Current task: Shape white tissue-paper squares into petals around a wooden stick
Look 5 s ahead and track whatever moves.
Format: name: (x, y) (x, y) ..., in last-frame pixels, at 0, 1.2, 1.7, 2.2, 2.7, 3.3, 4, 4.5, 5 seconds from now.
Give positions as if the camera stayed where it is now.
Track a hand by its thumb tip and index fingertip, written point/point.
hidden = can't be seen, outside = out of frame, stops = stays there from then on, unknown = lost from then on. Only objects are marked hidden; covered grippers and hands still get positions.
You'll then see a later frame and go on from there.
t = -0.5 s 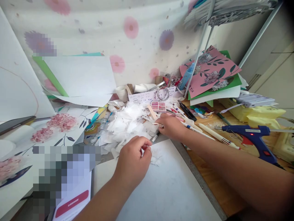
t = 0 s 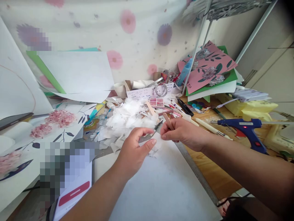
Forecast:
flat wooden stick: (169, 122) (174, 137) (175, 136) (174, 136) (175, 134) (177, 137) (173, 135) (179, 112) (167, 120)
white tissue-paper square: (156, 139) (159, 143) (160, 143) (159, 142) (158, 146) (152, 150) stops
left hand: (153, 138)/(150, 133) (153, 142)/(155, 146) (152, 145)/(155, 149) (152, 145)/(154, 150) (153, 148)/(157, 151) (154, 153)/(156, 146) (156, 151)/(157, 146) (171, 200)/(178, 206) (152, 177)/(158, 166)
right hand: (162, 138)/(163, 138) (165, 136)/(168, 142) (168, 133)/(170, 139) (165, 136)/(167, 142) (168, 132)/(169, 138) (171, 133)/(171, 141) (166, 132)/(166, 139) (170, 114)/(172, 125) (155, 118)/(158, 119)

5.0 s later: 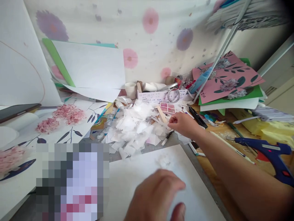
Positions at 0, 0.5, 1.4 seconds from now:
flat wooden stick: (188, 132) (174, 141) (179, 146)
white tissue-paper square: (167, 128) (167, 163) (168, 157)
left hand: (172, 200)/(183, 188) (162, 164)/(163, 172) (165, 159)/(167, 166)
right hand: (169, 125)/(172, 126) (168, 156)/(170, 159) (170, 153)/(180, 162)

